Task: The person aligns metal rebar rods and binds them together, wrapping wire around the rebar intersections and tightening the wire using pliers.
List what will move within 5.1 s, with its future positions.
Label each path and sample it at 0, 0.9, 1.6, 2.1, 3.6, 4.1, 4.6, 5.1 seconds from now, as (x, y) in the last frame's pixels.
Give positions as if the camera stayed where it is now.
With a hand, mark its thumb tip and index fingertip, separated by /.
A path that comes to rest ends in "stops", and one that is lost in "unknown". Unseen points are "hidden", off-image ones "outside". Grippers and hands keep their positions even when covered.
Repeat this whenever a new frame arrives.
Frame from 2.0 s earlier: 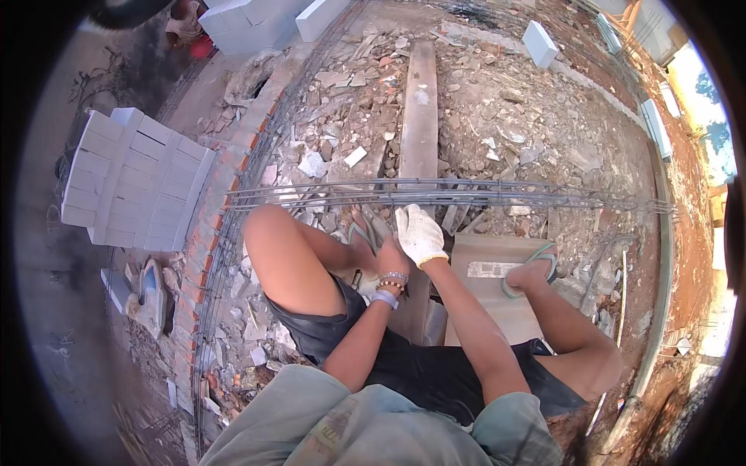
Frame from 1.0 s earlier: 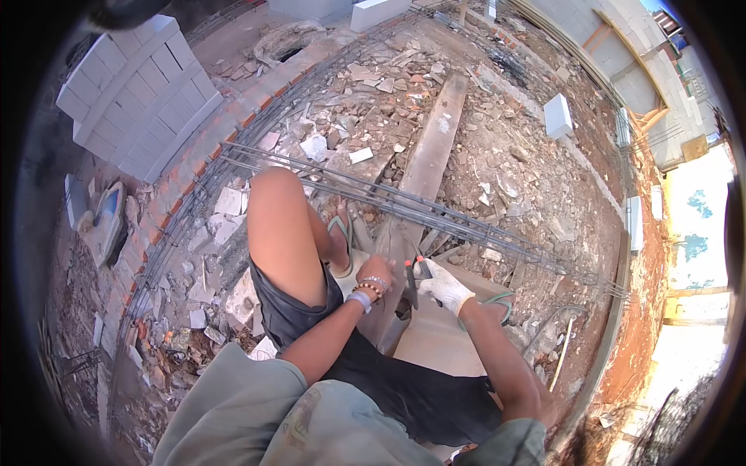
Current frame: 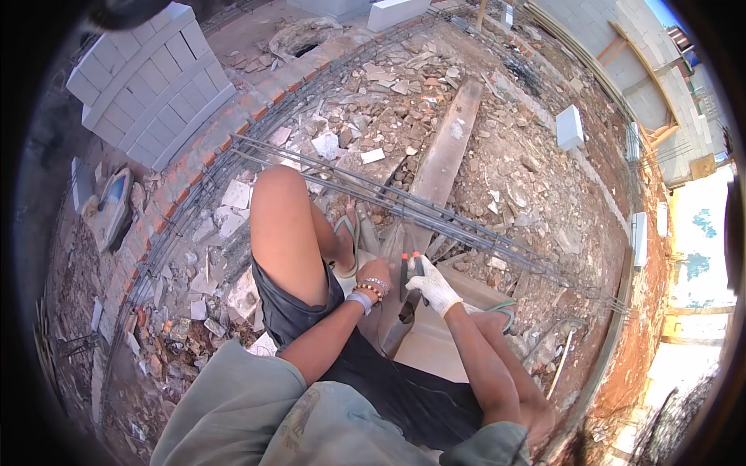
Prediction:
left hand: (392, 270)/(386, 272) (398, 268)/(390, 281) (396, 267)/(388, 275) (398, 268)/(390, 271) (416, 227)/(413, 235) (415, 228)/(412, 237) (424, 231)/(416, 249) (422, 229)/(414, 241)
right hand: (411, 285)/(413, 266) (412, 285)/(412, 267) (408, 290)/(407, 273) (406, 278)/(408, 263) (400, 339)/(402, 350) (395, 273)/(389, 277) (399, 277)/(419, 276) (409, 277)/(402, 276)

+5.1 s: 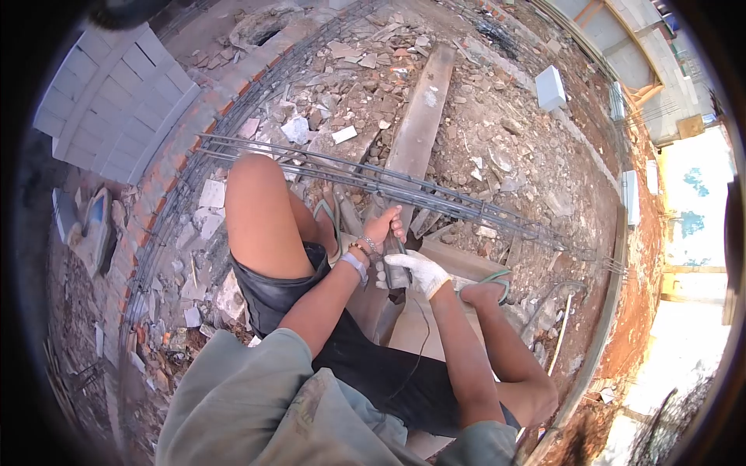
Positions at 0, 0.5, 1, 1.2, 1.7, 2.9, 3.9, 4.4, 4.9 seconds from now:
pliers with black and orange handles: (394, 246) (407, 231) (414, 228) (408, 230) (390, 237) (394, 252) (392, 241) (391, 249) (388, 241)
piece of dark tie wire: (423, 338) (437, 313) (447, 299) (440, 298) hidden (416, 318) hidden hidden hidden
left hand: (399, 206)/(392, 219) (403, 201)/(401, 217) (405, 199)/(407, 213) (404, 202)/(401, 217) (391, 204)/(394, 219) (408, 217)/(399, 223) (404, 216)/(404, 230) (400, 230)/(389, 231) (401, 218)/(385, 231)
right hand: (390, 259)/(383, 258) (404, 259)/(407, 262) (415, 253)/(418, 255) (413, 248)/(409, 256) (386, 257)/(394, 260) (390, 259)/(385, 260) (381, 263)/(381, 271) (381, 265)/(382, 264) (377, 259)/(379, 255)

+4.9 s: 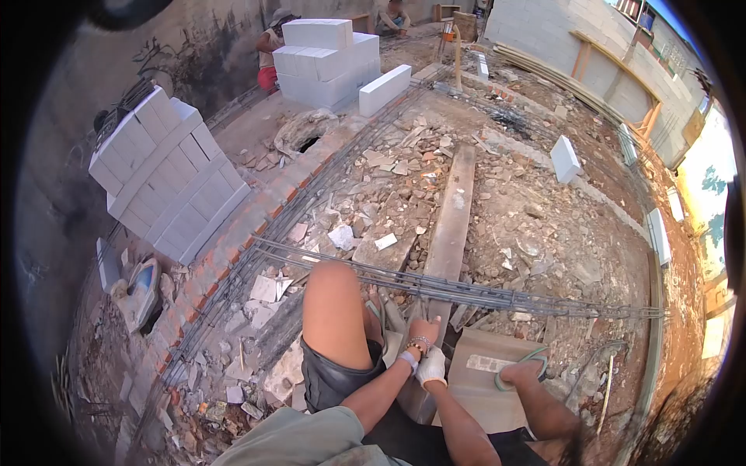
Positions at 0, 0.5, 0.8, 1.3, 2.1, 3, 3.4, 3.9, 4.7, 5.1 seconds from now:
pliers with black and orange handles: (429, 334) (447, 341) (452, 337) (461, 328) (436, 326) (422, 339) (424, 351) (418, 354) (416, 363) (416, 363)
piece of dark tie wire: hidden hidden hidden hidden (439, 307) (406, 273) (380, 255) (439, 200) (433, 203) (428, 203)
long steel rebar bundle: (445, 290) (445, 290) (445, 290) (445, 290) (445, 290) (445, 290) (445, 290) (445, 290) (464, 275) (457, 286)
left hand: (440, 314)/(426, 326) (449, 319)/(450, 334) (444, 309)/(459, 321) (459, 331)/(450, 342) (430, 285)/(439, 290) (381, 171)/(393, 178) (325, 163)/(335, 171) (320, 184)/(317, 195) (329, 176)/(334, 182) (339, 170)/(346, 175)
right hand: (420, 351)/(422, 347) (434, 363)/(433, 364) (441, 354)/(440, 359) (458, 337)/(462, 348) (438, 345)/(430, 344) (427, 359)/(436, 336) (430, 367)/(433, 343) (427, 370)/(422, 356) (515, 288)/(521, 289) (509, 295)/(515, 298)

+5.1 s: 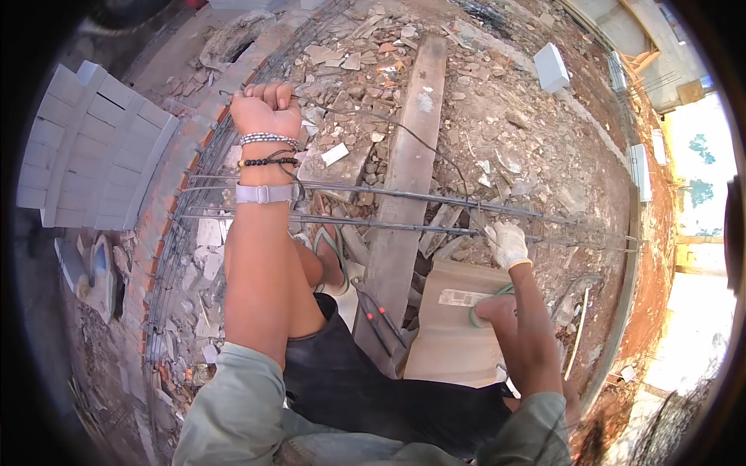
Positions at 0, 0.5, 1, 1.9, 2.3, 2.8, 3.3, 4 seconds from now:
piece of dark tie wire: (382, 118) (357, 184) (462, 232) (459, 215) (446, 216) (442, 219) (464, 251) (522, 252)
long steel rebar bundle: (425, 213) (469, 217) (485, 221) (483, 227) (505, 230) (500, 243) (435, 224) (488, 264)
left hand: (241, 87)/(249, 94) (340, 67)/(333, 90) (461, 154)/(461, 178) (472, 207)/(463, 220) (451, 223)/(443, 229) (451, 217)/(438, 222) (467, 224)/(455, 227) (526, 249)/(517, 248)
right hand: (490, 229)/(497, 231) (538, 223)/(548, 221) (542, 241)/(550, 243) (543, 258)/(549, 246) (550, 252)/(552, 246) (545, 277)/(547, 275) (556, 279)/(557, 279) (579, 216)/(552, 222)

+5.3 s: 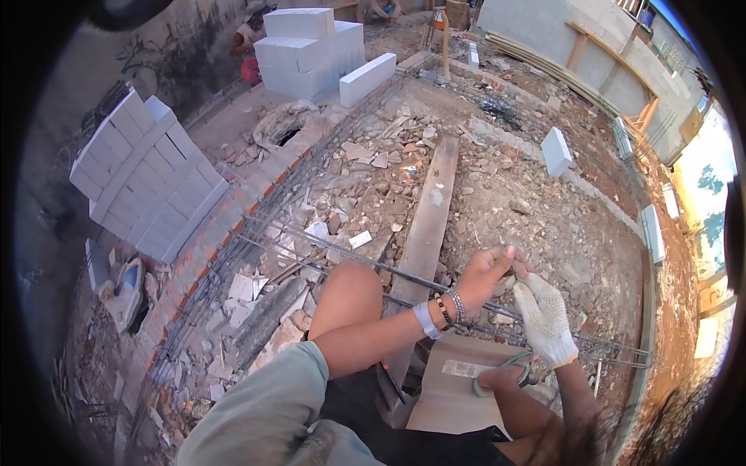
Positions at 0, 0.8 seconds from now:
left hand: (512, 246)/(523, 266) (509, 224)/(523, 241)
right hand: (520, 288)/(515, 283) (538, 284)/(537, 272)

